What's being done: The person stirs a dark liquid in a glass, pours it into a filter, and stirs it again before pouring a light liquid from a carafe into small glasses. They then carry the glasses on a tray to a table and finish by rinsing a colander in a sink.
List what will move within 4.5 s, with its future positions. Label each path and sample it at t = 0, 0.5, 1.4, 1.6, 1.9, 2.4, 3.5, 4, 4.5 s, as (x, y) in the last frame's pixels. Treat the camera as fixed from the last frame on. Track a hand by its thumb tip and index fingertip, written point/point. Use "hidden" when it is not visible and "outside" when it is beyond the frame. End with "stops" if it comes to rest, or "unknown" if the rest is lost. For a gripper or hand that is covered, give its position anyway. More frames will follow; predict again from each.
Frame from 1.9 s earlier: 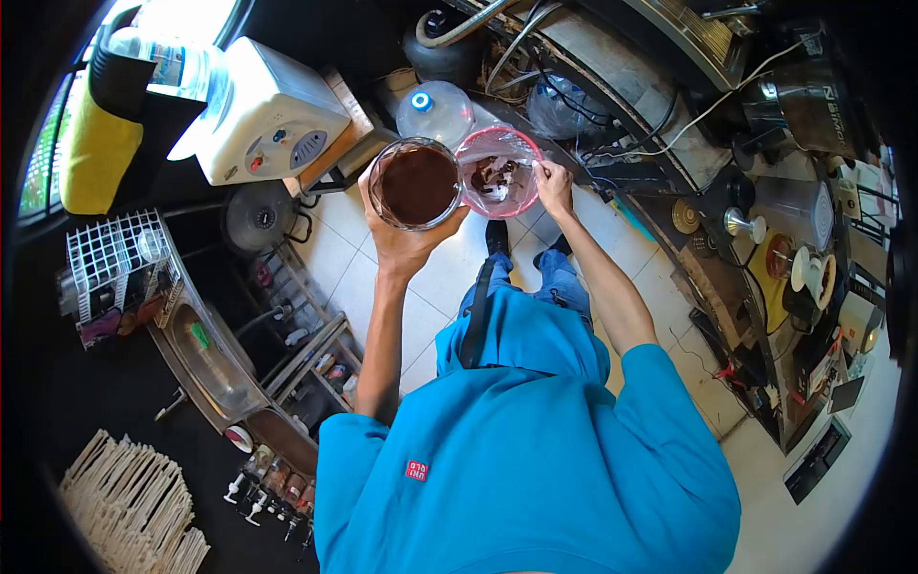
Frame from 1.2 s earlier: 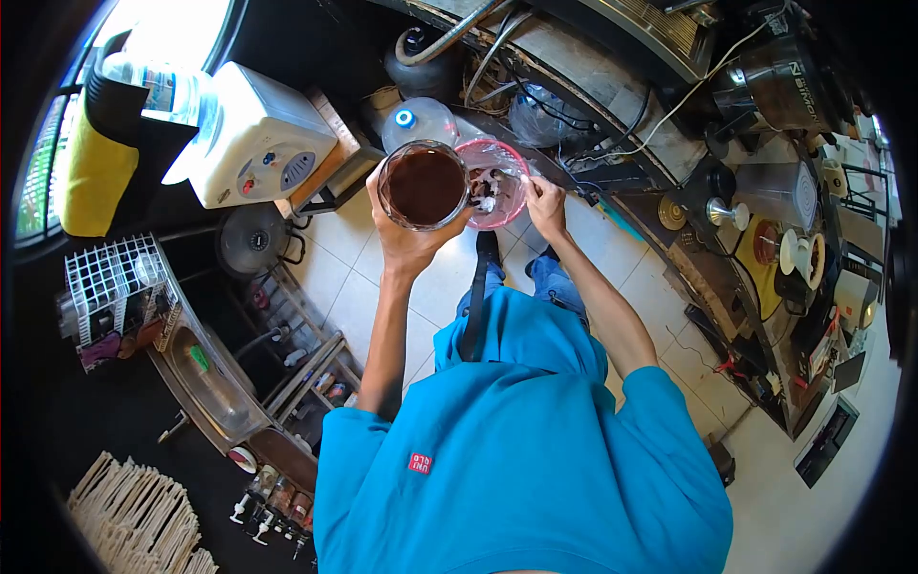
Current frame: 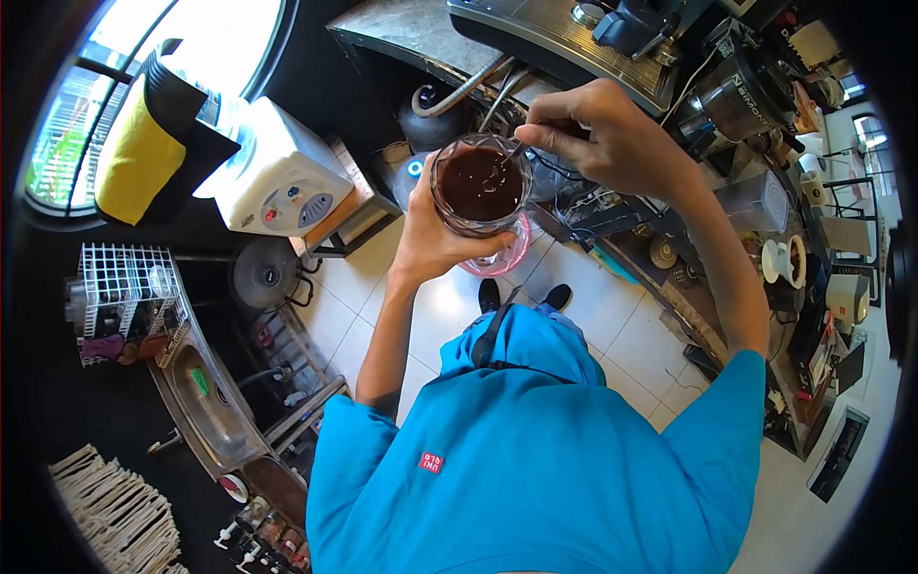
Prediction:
faceted drinking glass: (480, 185) (494, 183) (510, 180) (505, 168) (508, 174) (519, 193) (526, 191) (535, 194) (563, 199)
metal spoon: (509, 155) (536, 163) (536, 148) (546, 136) (563, 156) (554, 161) (559, 154) (592, 145) (617, 195)
left hand: (512, 237)/(475, 153) (521, 236)/(489, 149) (532, 242)/(507, 140) (526, 257)/(507, 130) (523, 269)/(509, 138) (533, 282)/(518, 149) (544, 255)/(513, 147) (552, 262)/(530, 148) (573, 266)/(561, 157)
right hand: (524, 143)/(552, 137) (548, 131)/(569, 157) (561, 140)/(572, 124) (554, 126)/(579, 119) (563, 128)/(600, 152) (598, 110)/(596, 139) (586, 116)/(591, 153) (616, 132)/(626, 135) (632, 172)/(645, 197)

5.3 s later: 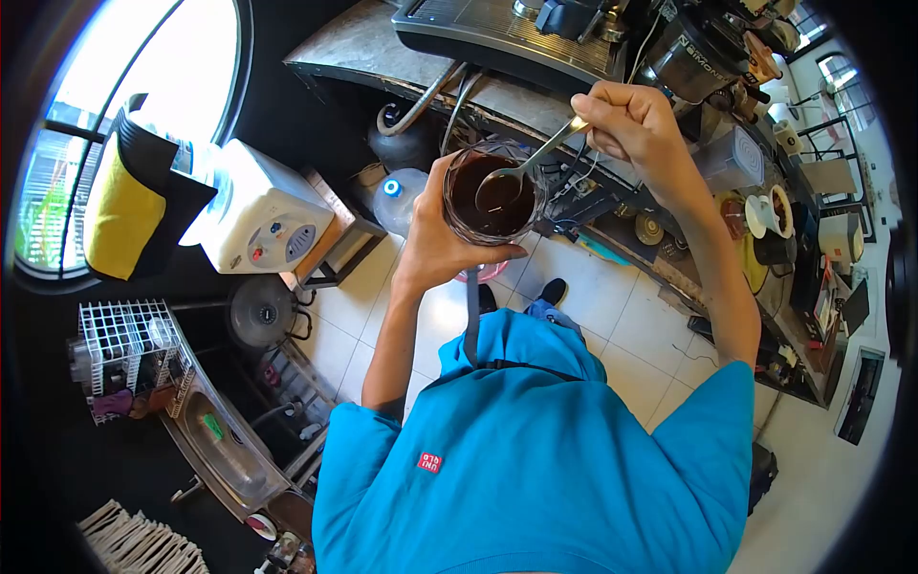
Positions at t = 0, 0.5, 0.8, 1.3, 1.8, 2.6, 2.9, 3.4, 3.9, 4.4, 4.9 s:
faceted drinking glass: (493, 194) (528, 194) (611, 201) (736, 268) (779, 317) (833, 197) (792, 148) (737, 137) (740, 134) (729, 138) (729, 138)
metal spoon: (536, 155) (564, 174) (666, 181) (788, 273) (803, 302) (845, 186) (798, 137) (742, 124) (744, 121) (730, 121) (725, 117)
left hand: (521, 250)/(481, 157) (552, 253)/(518, 158) (632, 268)/(612, 161) (745, 322)/(747, 243) (780, 344)/(795, 289) (809, 256)/(809, 192) (792, 233)/(786, 185) (792, 225)/(778, 198) (784, 218)/(774, 191) (783, 220)/(776, 192) (765, 229)/(761, 206)
right hand: (571, 104)/(595, 141) (578, 156)/(597, 170) (690, 145)/(685, 171) (799, 267)/(790, 272) (795, 351)/(821, 289) (833, 204)/(854, 176) (789, 161)/(803, 122) (740, 154)/(741, 113) (741, 147)/(745, 109) (731, 118)/(732, 114) (726, 118)/(729, 120)

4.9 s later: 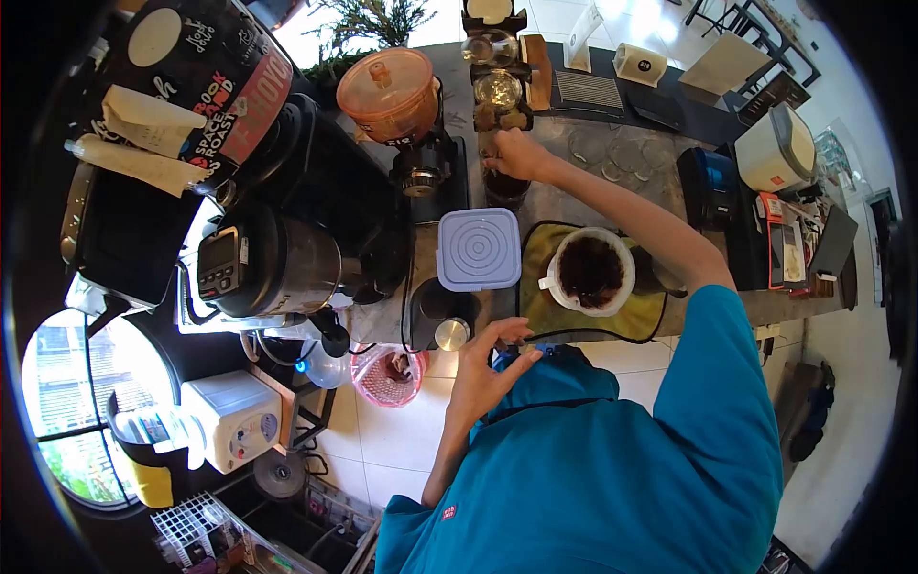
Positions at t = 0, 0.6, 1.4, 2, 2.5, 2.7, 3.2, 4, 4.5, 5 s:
metal spoon: (489, 158) (519, 168) (623, 236) (621, 259) (628, 258) (627, 261) (618, 261) (603, 290) (623, 271) (622, 270)
left hand: (537, 356)/(524, 320) (542, 343)/(520, 305) (545, 296)/(539, 273) (549, 271)/(559, 277) stops
right hand: (490, 159)/(499, 154) (523, 165)/(534, 163) (662, 206)/(653, 214) (638, 245)/(642, 252) (660, 242)/(660, 251) (640, 254)/(646, 249) (645, 247)/(643, 264) (613, 299)/(620, 294) (638, 270)/(643, 271) (654, 262)/(650, 278)

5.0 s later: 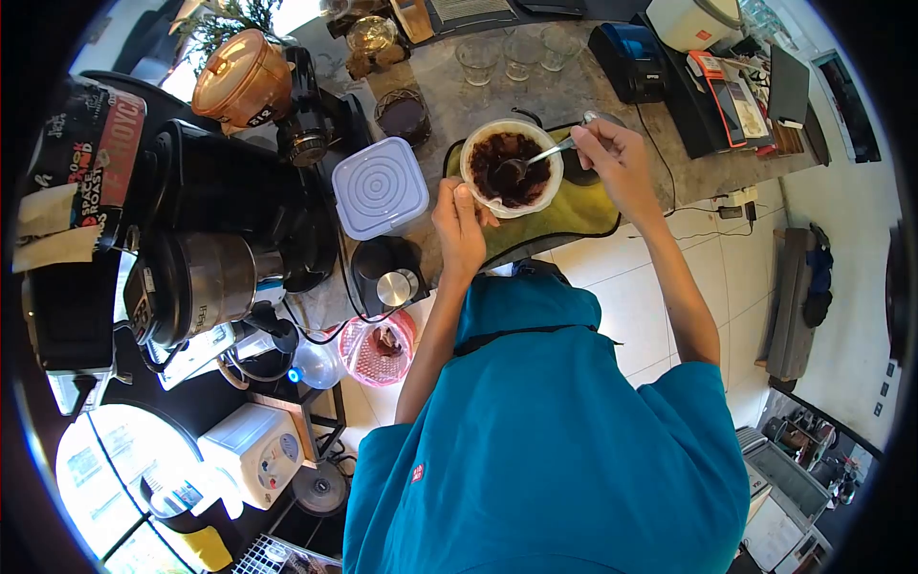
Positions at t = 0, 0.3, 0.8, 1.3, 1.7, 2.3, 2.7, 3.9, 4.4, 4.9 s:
metal spoon: (542, 155) (532, 172) (519, 163) (545, 148) (549, 155) (513, 176) (542, 154) (526, 140) (512, 135) (517, 135)
right hand: (575, 133)/(578, 154) (559, 157)/(569, 163) (528, 161)/(537, 163) (557, 139)/(567, 147) (569, 140)/(575, 155) (527, 176)/(536, 170) (555, 135)/(569, 138) (532, 116)/(560, 118) (523, 133)/(540, 136) (534, 131)/(547, 125)

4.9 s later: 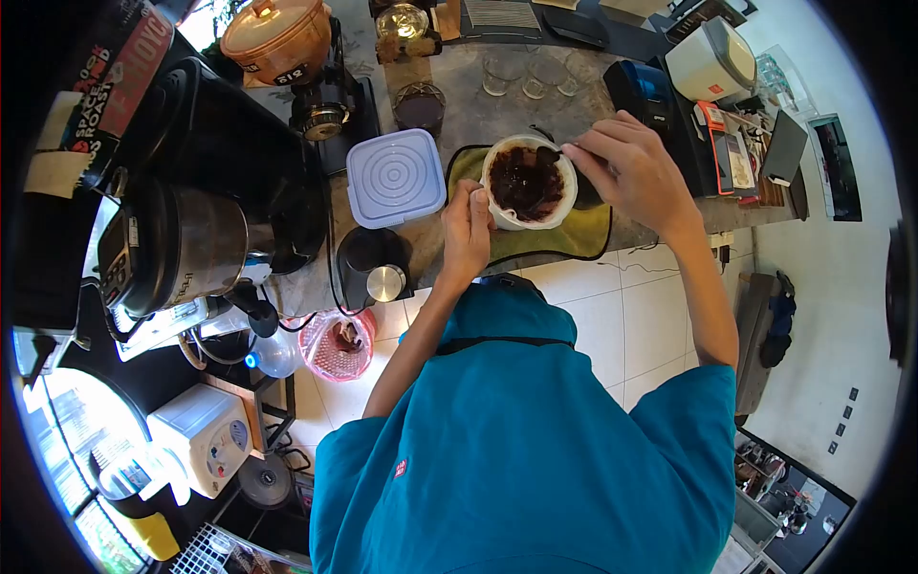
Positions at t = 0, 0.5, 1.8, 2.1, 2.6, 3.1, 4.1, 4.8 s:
metal spoon: (555, 154) (549, 160) (555, 165) (573, 152) (552, 155) (546, 149) (583, 221) (582, 181)
left hand: (480, 189)/(487, 201) (479, 191)/(487, 200) (475, 189)/(481, 198) (472, 184)/(481, 199) (465, 185)/(467, 196) (467, 186)/(471, 195) (466, 186)/(471, 196) (472, 183)/(480, 201)
right hand: (573, 154)/(584, 151) (559, 163)/(572, 168) (583, 140)/(588, 162) (597, 142)/(602, 141) (568, 152)/(568, 143) (553, 135)/(560, 140) (604, 236)/(611, 225) (593, 177)/(598, 172)

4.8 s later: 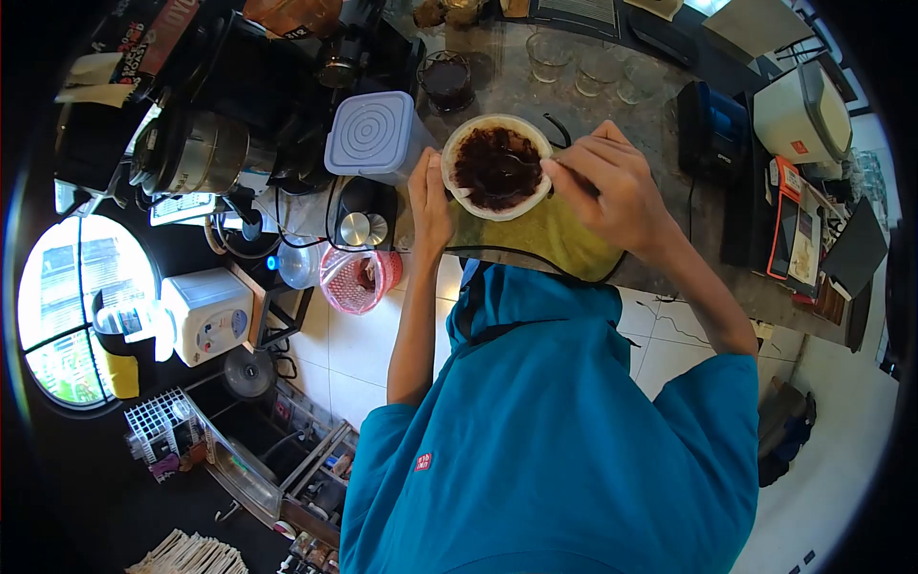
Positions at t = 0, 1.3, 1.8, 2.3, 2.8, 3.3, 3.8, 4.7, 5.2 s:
metal spoon: (534, 175) (536, 125) (536, 128) (540, 127) (539, 124) hidden hidden hidden hidden
white coffee dripper with filter: (498, 166) (500, 159) (499, 158) (502, 160) (500, 158) (500, 171) (490, 164) (418, 48) (422, 44)
left hand: (436, 153)/(449, 175) (415, 151)/(434, 169) (416, 147)/(436, 169) (421, 149)/(441, 172) (424, 149)/(439, 154) (425, 163)/(439, 178) (427, 154)/(452, 169) (502, 214)/(459, 175) (527, 202)/(487, 158)
right hand: (550, 173)/(560, 170) (567, 83)/(577, 114) (570, 95)/(592, 114) (590, 82)/(598, 117) (578, 96)/(590, 113) (530, 223)/(488, 100) (524, 210)/(451, 110) (437, 65)/(394, 9) (431, 67)/outside

